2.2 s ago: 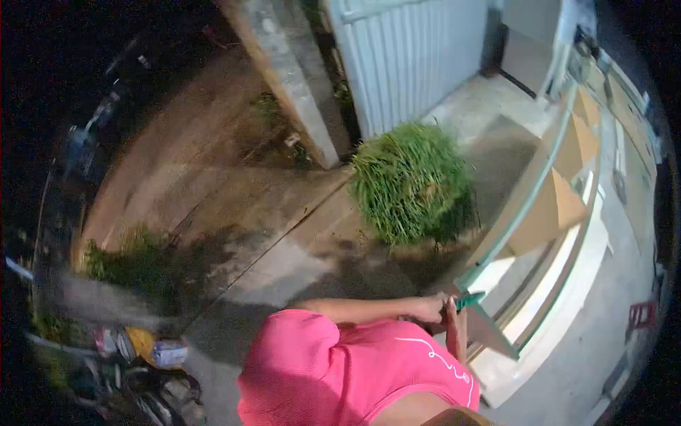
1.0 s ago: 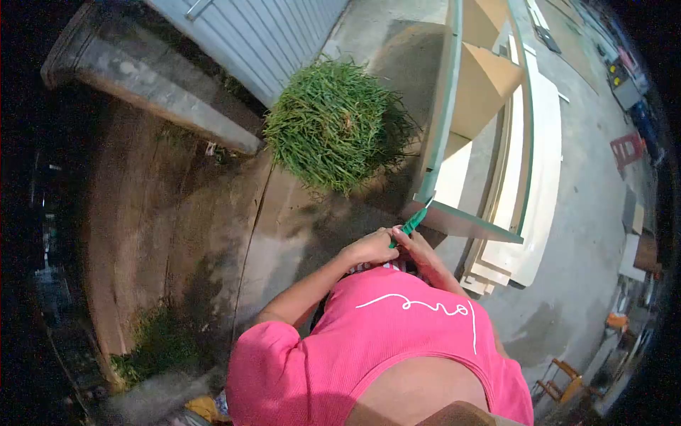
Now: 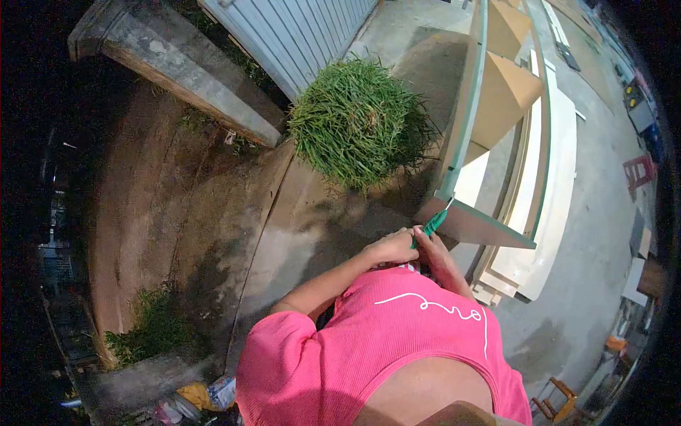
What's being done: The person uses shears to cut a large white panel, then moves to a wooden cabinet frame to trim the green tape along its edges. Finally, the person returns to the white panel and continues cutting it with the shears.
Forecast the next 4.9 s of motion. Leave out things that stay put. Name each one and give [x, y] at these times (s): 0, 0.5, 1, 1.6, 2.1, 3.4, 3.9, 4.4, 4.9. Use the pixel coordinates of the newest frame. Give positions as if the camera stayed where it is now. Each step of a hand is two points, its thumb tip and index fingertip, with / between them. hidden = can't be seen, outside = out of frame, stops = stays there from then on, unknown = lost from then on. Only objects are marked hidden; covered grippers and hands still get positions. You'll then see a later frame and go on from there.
green air blow gun with metal nozzle: [434, 223] [434, 224] [435, 224] [436, 225] [429, 230] [439, 234] [485, 210] [484, 213] [511, 133]
left hand: [414, 253]/[412, 230] [414, 253]/[410, 235] [414, 254]/[410, 235] [412, 254]/[415, 235] [402, 255]/[412, 235] [407, 251]/[417, 242] [465, 220]/[463, 225] [461, 225]/[465, 227] [492, 151]/[496, 150]
right hand: [418, 230]/[412, 233] [419, 231]/[412, 234] [418, 230]/[413, 231] [418, 231]/[415, 230] [407, 235]/[411, 232] [421, 230]/[423, 233] [476, 202]/[467, 210] [476, 203]/[466, 208] [497, 124]/[496, 135]

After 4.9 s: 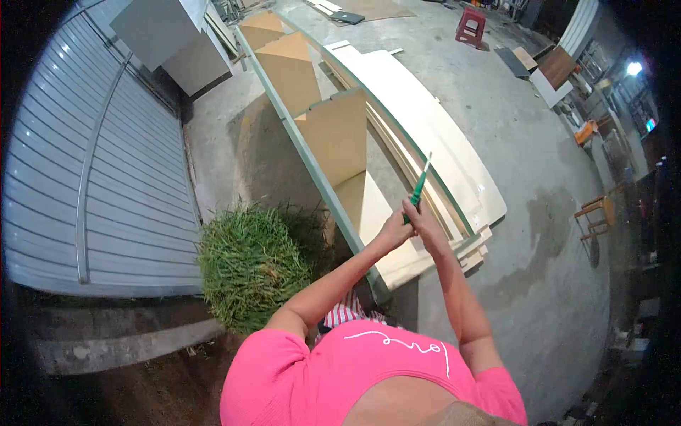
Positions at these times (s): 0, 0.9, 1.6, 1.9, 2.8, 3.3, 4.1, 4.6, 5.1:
green air blow gun with metal nozzle: [418, 190] [339, 103] [288, 128] [290, 128] [447, 311] [477, 389] [565, 328] [586, 265] [615, 183]
left hand: [419, 223]/[417, 214] [345, 120]/[349, 121] [304, 137]/[303, 137] [304, 139]/[306, 138] [432, 342]/[439, 310] [449, 403]/[467, 380] [555, 352]/[566, 327] [583, 275]/[582, 266] [615, 188]/[612, 187]
right hand: [406, 200]/[406, 202] [332, 111]/[340, 115] [283, 135]/[291, 136] [284, 136]/[292, 136] [428, 336]/[436, 314] [462, 406]/[469, 389] [560, 335]/[555, 331] [586, 271]/[581, 264] [616, 186]/[610, 184]

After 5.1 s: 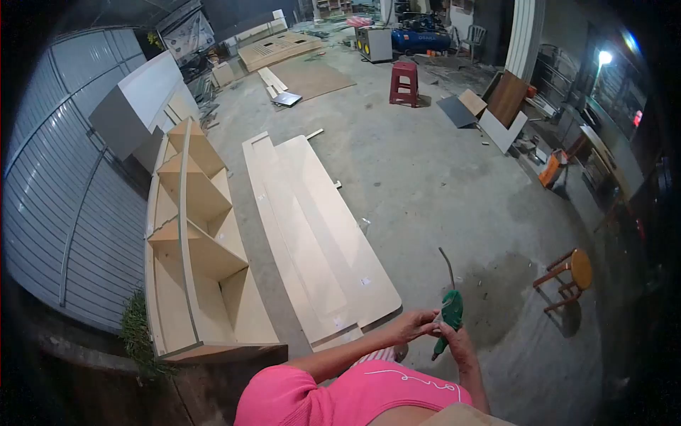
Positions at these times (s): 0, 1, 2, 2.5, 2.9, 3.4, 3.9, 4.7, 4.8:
green air blow gun with metal nozzle: [451, 310] [448, 120] [367, 59] [336, 51] [315, 51] [287, 44] [263, 50] [206, 71] [199, 75]
left hand: [437, 324]/[439, 318] [445, 127]/[446, 129] [369, 62]/[371, 64] [337, 54]/[339, 56] [316, 54]/[317, 55] [288, 45]/[290, 47] [263, 51]/[265, 53] [213, 71]/[206, 73] [206, 75]/[198, 76]
right hand: [442, 321]/[435, 313] [447, 123]/[442, 127] [369, 58]/[365, 64] [337, 50]/[335, 54] [315, 51]/[314, 54] [289, 44]/[287, 46] [264, 50]/[263, 52] [207, 70]/[206, 74] [200, 73]/[199, 76]

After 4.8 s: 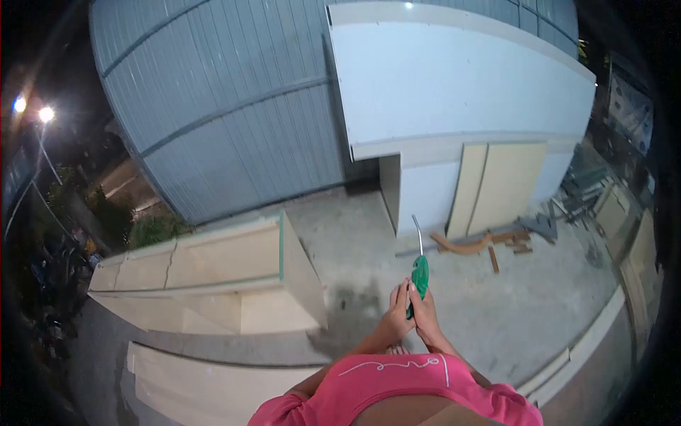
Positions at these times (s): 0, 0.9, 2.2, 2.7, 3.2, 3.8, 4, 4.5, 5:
green air blow gun with metal nozzle: [420, 276] [367, 69] [376, 48] [392, 50] [425, 45] [428, 46] [430, 46] [458, 73] [460, 77]
left hand: [420, 314]/[407, 279] [372, 84]/[362, 70] [379, 62]/[371, 52] [395, 63]/[389, 55] [427, 56]/[422, 49] [430, 57]/[426, 51] [432, 59]/[426, 51] [457, 83]/[455, 78] [459, 88]/[456, 83]
right hand: [414, 286]/[411, 279] [369, 81]/[369, 80] [375, 57]/[371, 62] [391, 59]/[387, 65] [425, 51]/[419, 57] [428, 53]/[423, 59] [431, 54]/[427, 60] [456, 78]/[451, 83] [459, 81]/[453, 86]

